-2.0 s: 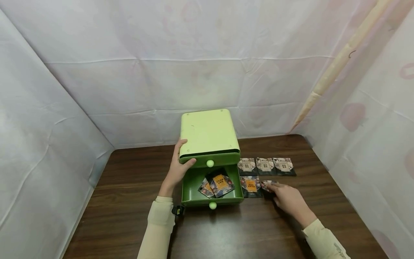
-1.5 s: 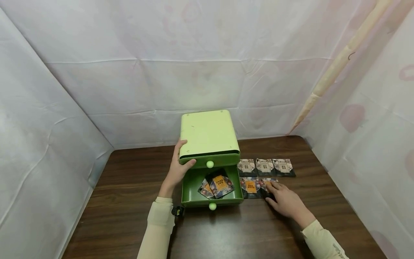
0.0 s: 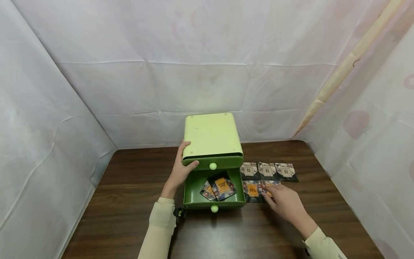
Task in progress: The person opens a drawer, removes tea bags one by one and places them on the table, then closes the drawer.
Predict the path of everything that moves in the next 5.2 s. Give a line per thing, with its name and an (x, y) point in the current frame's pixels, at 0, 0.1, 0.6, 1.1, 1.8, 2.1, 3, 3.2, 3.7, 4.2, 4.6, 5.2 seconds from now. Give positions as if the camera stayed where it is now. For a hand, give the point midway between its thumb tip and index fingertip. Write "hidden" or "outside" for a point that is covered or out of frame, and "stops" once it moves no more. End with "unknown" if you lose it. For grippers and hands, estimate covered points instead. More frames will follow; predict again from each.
right hand: (262, 193) (259, 193) (241, 193) (218, 190) (216, 187) (215, 190) (218, 187) (218, 185) (220, 182) (220, 181) (220, 183) (224, 185)

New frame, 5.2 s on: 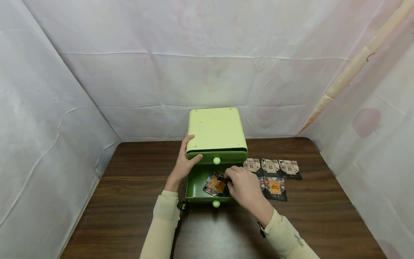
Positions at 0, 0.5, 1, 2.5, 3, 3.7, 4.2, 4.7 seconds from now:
black tea bag with orange label: (224, 178) (228, 178) (237, 179) (281, 195) (291, 191) (293, 191) stops
right hand: (226, 180) (232, 178) (240, 183) (281, 199) (294, 195) (295, 197) (288, 199) (287, 197)

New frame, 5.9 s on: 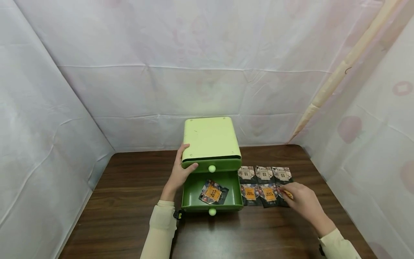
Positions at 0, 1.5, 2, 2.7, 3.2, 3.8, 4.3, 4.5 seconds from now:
black tea bag with orange label: (213, 194) (213, 194) (212, 192) (210, 194) (210, 193) (219, 194) (230, 192) hidden
right hand: (280, 195) (226, 193) (218, 192) (212, 198) (209, 194) (217, 194) (230, 191) unknown

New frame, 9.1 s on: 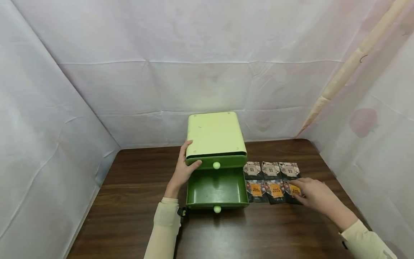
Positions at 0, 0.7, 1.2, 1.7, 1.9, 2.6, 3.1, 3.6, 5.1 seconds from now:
green drawer with round knob: (217, 192) (217, 192) (217, 192) (217, 192) (217, 192) (218, 192) (219, 190) (219, 185) (216, 171)
right hand: (291, 191) (268, 208) (253, 224) (235, 229) (227, 226) (217, 221) (219, 216) (219, 203) (216, 180)

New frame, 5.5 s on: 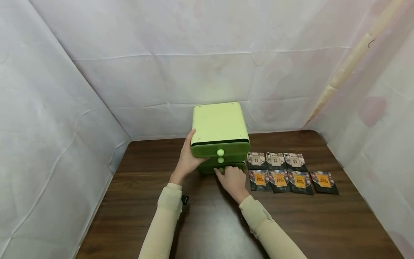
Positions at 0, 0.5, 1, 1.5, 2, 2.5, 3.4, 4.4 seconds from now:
green drawer with round knob: (220, 168) (221, 169) (222, 173) (222, 178) (223, 183) stops
red and black tea bag: hidden hidden (230, 178) (230, 178) (230, 178) (230, 178) (225, 178) (221, 175)
right hand: (220, 176) (220, 177) (222, 186) (222, 195) (223, 203) (226, 195) (222, 184) (223, 179)

